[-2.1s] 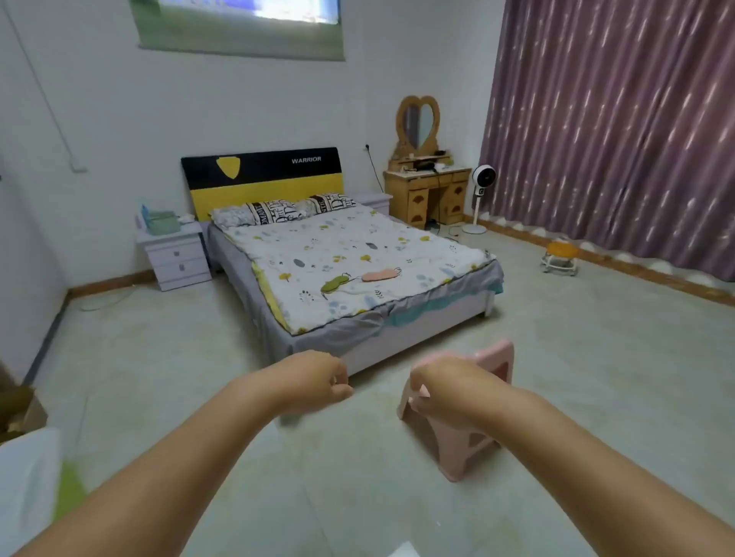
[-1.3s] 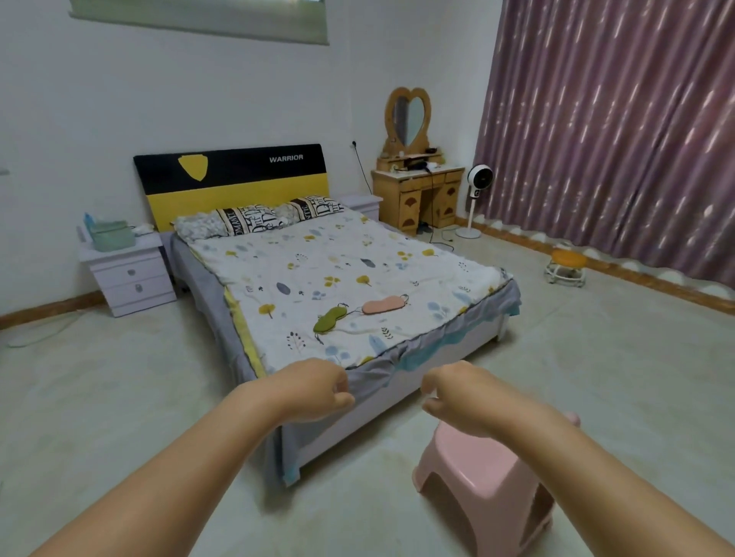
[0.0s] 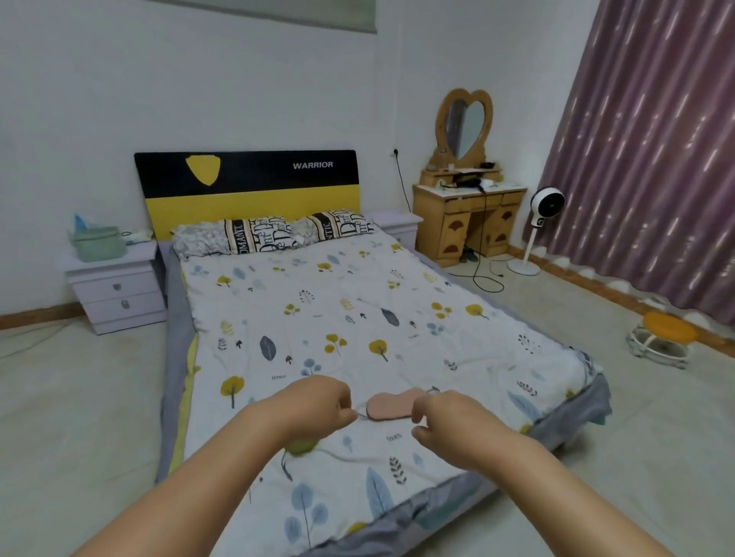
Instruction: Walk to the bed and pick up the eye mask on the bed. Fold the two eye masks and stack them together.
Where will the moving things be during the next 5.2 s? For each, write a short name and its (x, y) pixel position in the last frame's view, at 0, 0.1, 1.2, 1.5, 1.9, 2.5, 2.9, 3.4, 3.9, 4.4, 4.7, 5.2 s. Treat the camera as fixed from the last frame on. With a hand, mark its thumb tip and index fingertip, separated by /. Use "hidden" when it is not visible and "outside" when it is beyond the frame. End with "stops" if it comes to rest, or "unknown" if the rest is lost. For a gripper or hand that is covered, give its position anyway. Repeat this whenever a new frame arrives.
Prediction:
left hand: (356, 406)/(348, 408) (342, 374)/(335, 377) (342, 305)/(335, 313) (351, 317)/(347, 325) (349, 354)/(347, 361) (358, 429)/(351, 419) (360, 444)/(350, 435) (362, 443)/(350, 430) (366, 446)/(359, 443) (379, 417)/(374, 412) (379, 408)/(370, 395) (373, 405)/(373, 406)
right hand: (414, 417)/(411, 412) (396, 376)/(396, 374) (374, 297)/(371, 300) (375, 309)/(371, 312) (373, 342)/(372, 347) (378, 422)/(371, 416) (376, 436)/(374, 427) (375, 438)/(372, 424) (386, 443)/(378, 427) (424, 409)/(419, 399) (433, 400)/(438, 403) (399, 396)/(397, 391)

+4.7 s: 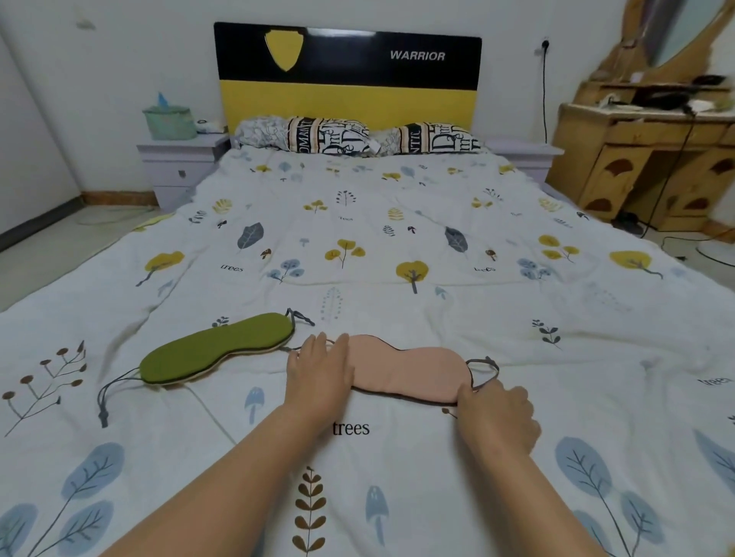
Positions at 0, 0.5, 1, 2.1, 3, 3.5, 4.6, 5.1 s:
pink eye mask with gray back: (407, 372) (364, 369) (341, 362) (353, 363) (441, 353) (432, 355) stops
green eye mask with cream back: (218, 346) (218, 346) (218, 346) (218, 346) (218, 346) (218, 346) (221, 343) (275, 345)
left hand: (347, 359)/(341, 332) (336, 350)/(340, 353) (318, 349)/(316, 344) (341, 361)/(338, 332) (419, 341)/(417, 330) (400, 333)/(399, 335) (140, 355)/(131, 353) (210, 358)/(215, 339)
right hand: (476, 385)/(489, 396) (388, 344)/(387, 334) (364, 364)/(357, 349) (358, 365)/(373, 334) (462, 340)/(465, 338) (459, 336)/(462, 331) (280, 327)/(300, 334) (327, 338)/(333, 331)

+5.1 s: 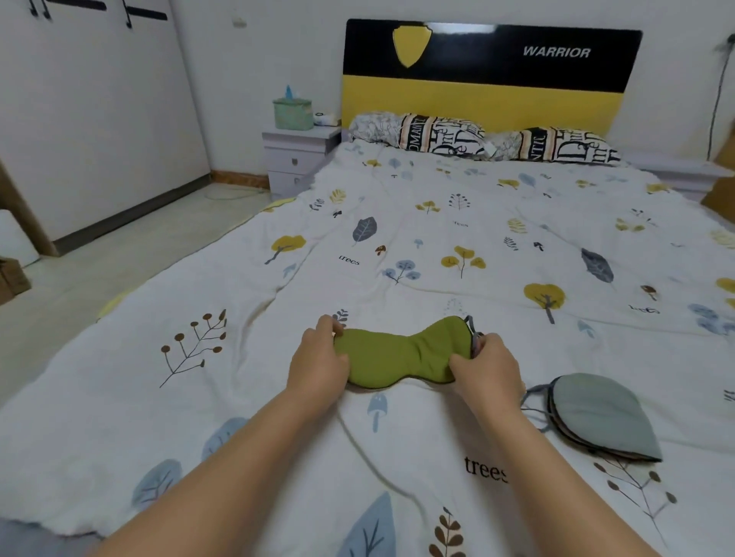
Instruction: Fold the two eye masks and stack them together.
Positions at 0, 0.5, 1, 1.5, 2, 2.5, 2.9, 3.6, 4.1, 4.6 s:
pink eye mask with gray back: (602, 416) (602, 416) (602, 416) (602, 416) (602, 416) (602, 416) (602, 416) (602, 416) (602, 416) (588, 452)
green eye mask with cream back: (403, 354) (379, 346) (374, 358) (374, 363) (374, 355) (386, 376) (476, 383) (616, 401) (598, 409) (592, 402)
left hand: (337, 354)/(342, 334) (347, 319)/(358, 355) (303, 323)/(299, 312) (363, 360)/(359, 330) (353, 344)/(342, 332) (355, 359)/(358, 352) (445, 354)/(451, 353) (580, 375)/(570, 351) (565, 383)/(556, 364) (557, 385)/(539, 357)
right hand: (460, 359)/(469, 352) (368, 361)/(362, 354) (388, 358)/(386, 332) (384, 362)/(386, 331) (388, 347)/(398, 322) (409, 357)/(416, 349) (505, 364)/(517, 351) (650, 395)/(662, 383) (619, 388)/(637, 417) (613, 378)/(618, 391)

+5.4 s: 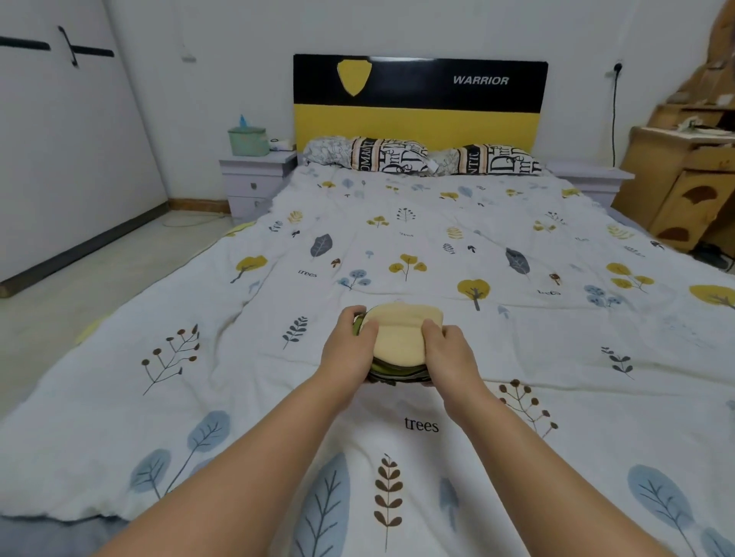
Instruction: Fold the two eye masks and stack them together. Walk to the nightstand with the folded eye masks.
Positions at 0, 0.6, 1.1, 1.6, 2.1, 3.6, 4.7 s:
pink eye mask with gray back: (399, 378) (364, 335) (354, 202) outside outside outside outside
green eye mask with cream back: (400, 336) (368, 313) (357, 198) outside outside outside outside
left hand: (369, 316)/(371, 305) (344, 299)/(348, 295) (330, 178)/(334, 181) outside outside outside outside
right hand: (429, 319)/(426, 328) (389, 300)/(392, 307) (381, 180)/(384, 193) outside outside outside outside

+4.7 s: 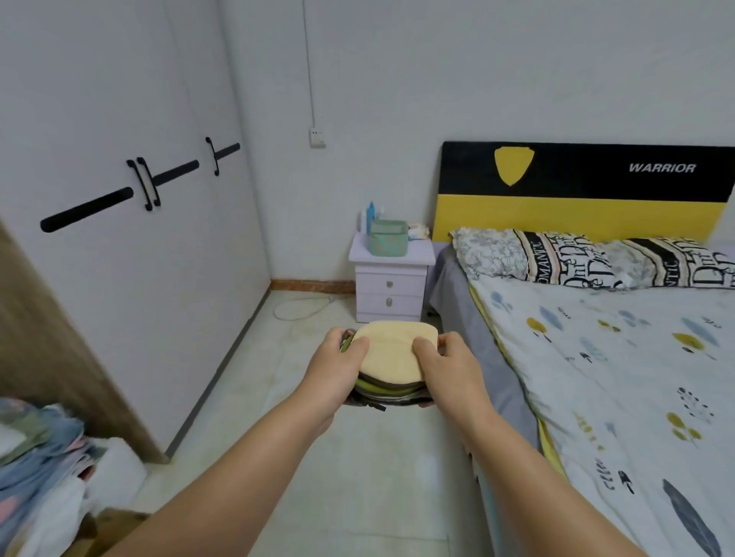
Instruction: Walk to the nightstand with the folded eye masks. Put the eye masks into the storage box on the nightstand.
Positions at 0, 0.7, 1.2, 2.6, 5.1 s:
pink eye mask with gray back: (390, 399) (387, 254) (377, 217) (391, 192) hidden
green eye mask with cream back: (392, 354) (388, 232) (379, 202) (392, 184) (388, 240)
left hand: (361, 334)/(364, 333) (371, 222)/(373, 224) (367, 192)/(368, 193) (384, 178)/(384, 181) (382, 234)/(381, 236)
right hand: (418, 338)/(421, 347) (402, 223)/(405, 231) (391, 195)/(393, 203) (399, 178)/(401, 182) (394, 240)/(395, 244)

